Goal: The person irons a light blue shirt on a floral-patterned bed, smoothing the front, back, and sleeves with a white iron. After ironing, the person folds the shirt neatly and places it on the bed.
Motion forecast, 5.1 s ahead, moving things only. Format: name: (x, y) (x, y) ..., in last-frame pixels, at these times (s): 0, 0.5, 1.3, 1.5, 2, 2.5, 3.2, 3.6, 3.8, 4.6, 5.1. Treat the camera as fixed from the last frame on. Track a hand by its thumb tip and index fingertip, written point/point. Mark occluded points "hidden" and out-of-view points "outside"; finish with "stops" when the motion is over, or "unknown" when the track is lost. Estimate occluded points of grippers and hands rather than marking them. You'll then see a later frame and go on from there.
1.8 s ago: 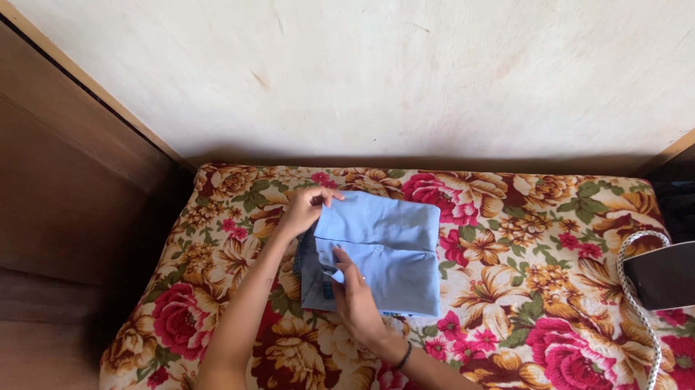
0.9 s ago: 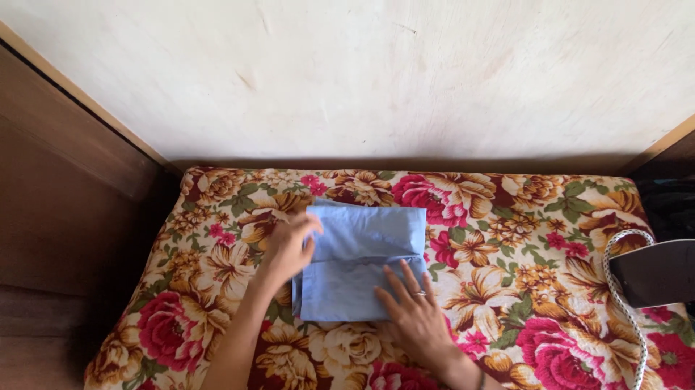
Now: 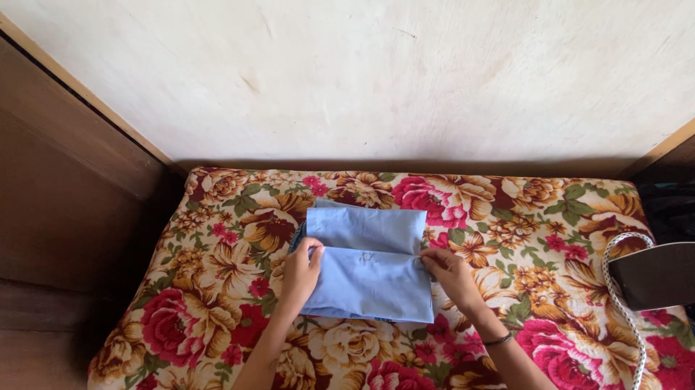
light blue shirt with plaid collar: (364, 261) (366, 264) (360, 256) (363, 254) (417, 263) (427, 281) (473, 193) (415, 262) (390, 272) (369, 267) (403, 266)
left hand: (321, 250)/(321, 249) (304, 266)/(293, 283) (320, 288)/(304, 289) (321, 267)/(322, 269) (349, 245)/(338, 221) (361, 226)/(351, 223) (414, 177)/(407, 159) (359, 228)/(361, 226) (330, 221)/(332, 224) (324, 218)/(326, 217) (400, 168)/(413, 171)
right hand: (423, 261)/(417, 256) (417, 239)/(415, 235) (331, 313)/(326, 253) (352, 273)/(325, 246) (446, 207)/(432, 210) (480, 233)/(476, 230) (526, 203)/(535, 196) (402, 329)/(405, 325) (360, 332)/(366, 331) (342, 318)/(339, 309) (498, 259)/(470, 239)

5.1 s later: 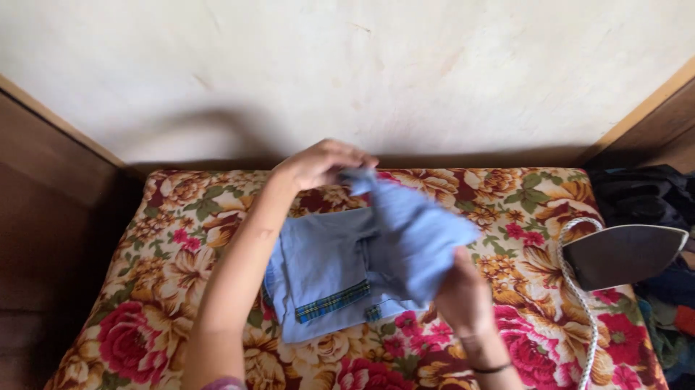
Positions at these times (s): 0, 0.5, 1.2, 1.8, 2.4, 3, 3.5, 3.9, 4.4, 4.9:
light blue shirt with plaid collar: (369, 260) (405, 259) (395, 254) (365, 263) (370, 265) (368, 264) (371, 266) (363, 262) stops
left hand: (363, 163)/(375, 166) (485, 194)/(483, 189) (464, 176)/(471, 177) (421, 190)/(422, 194) (429, 193)/(430, 188) (396, 208)/(385, 202) (384, 214)/(371, 208) (406, 261)/(399, 256) (407, 251)/(401, 253) (481, 294)/(476, 284)
right hand: (459, 249)/(433, 231) (517, 267)/(531, 253) (486, 276)/(491, 287) (434, 285)/(416, 273) (421, 307)/(410, 277) (417, 301)/(404, 276) (433, 220)/(422, 207) (415, 226)/(408, 218) (431, 233)/(431, 231) (414, 201)/(423, 197)

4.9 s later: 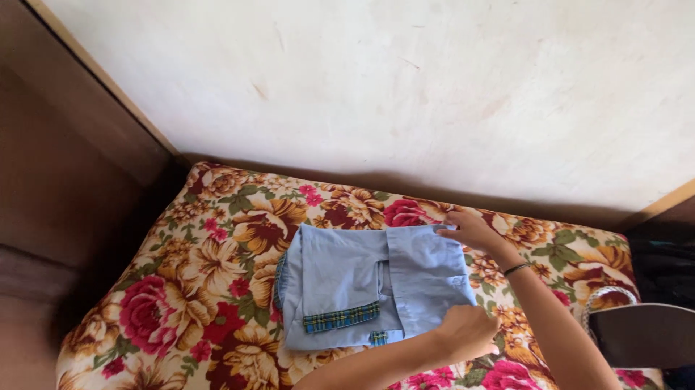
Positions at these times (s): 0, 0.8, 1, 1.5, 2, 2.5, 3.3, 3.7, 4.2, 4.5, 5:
light blue shirt with plaid collar: (371, 286) (383, 285) (371, 287) (368, 280) (372, 288) (406, 273) (435, 304) stops
left hand: (490, 343)/(487, 331) (386, 331)/(383, 330) (338, 324)/(334, 326) (359, 295)/(358, 268) (396, 248)/(396, 223) (398, 231)/(407, 214) (358, 296)/(361, 295) (384, 255)/(378, 255) (385, 295)/(379, 299) (374, 306)/(373, 296) (372, 309)/(373, 308)
right hand: (437, 232)/(447, 230) (395, 219)/(390, 214) (343, 224)/(355, 228) (367, 271)/(372, 243) (408, 299)/(427, 282) (442, 313)/(446, 294) (499, 373)/(482, 347) (499, 293)/(498, 296) (502, 317)/(499, 318) (495, 328)/(498, 322) (496, 332)/(501, 324)

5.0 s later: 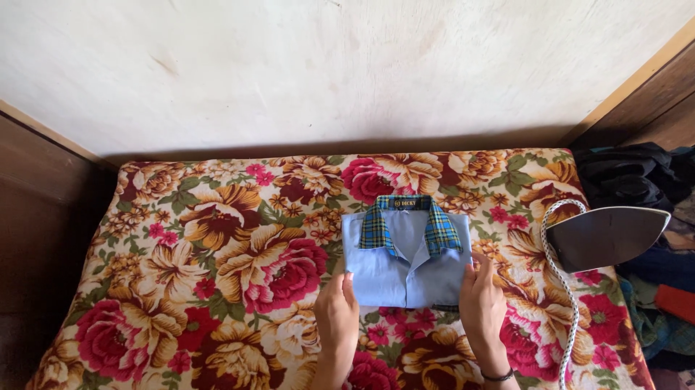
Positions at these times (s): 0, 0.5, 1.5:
left hand: (348, 279)/(349, 278) (340, 274)/(335, 269) (376, 273)/(354, 279)
right hand: (469, 268)/(472, 259) (468, 265)/(470, 259) (442, 265)/(466, 264)

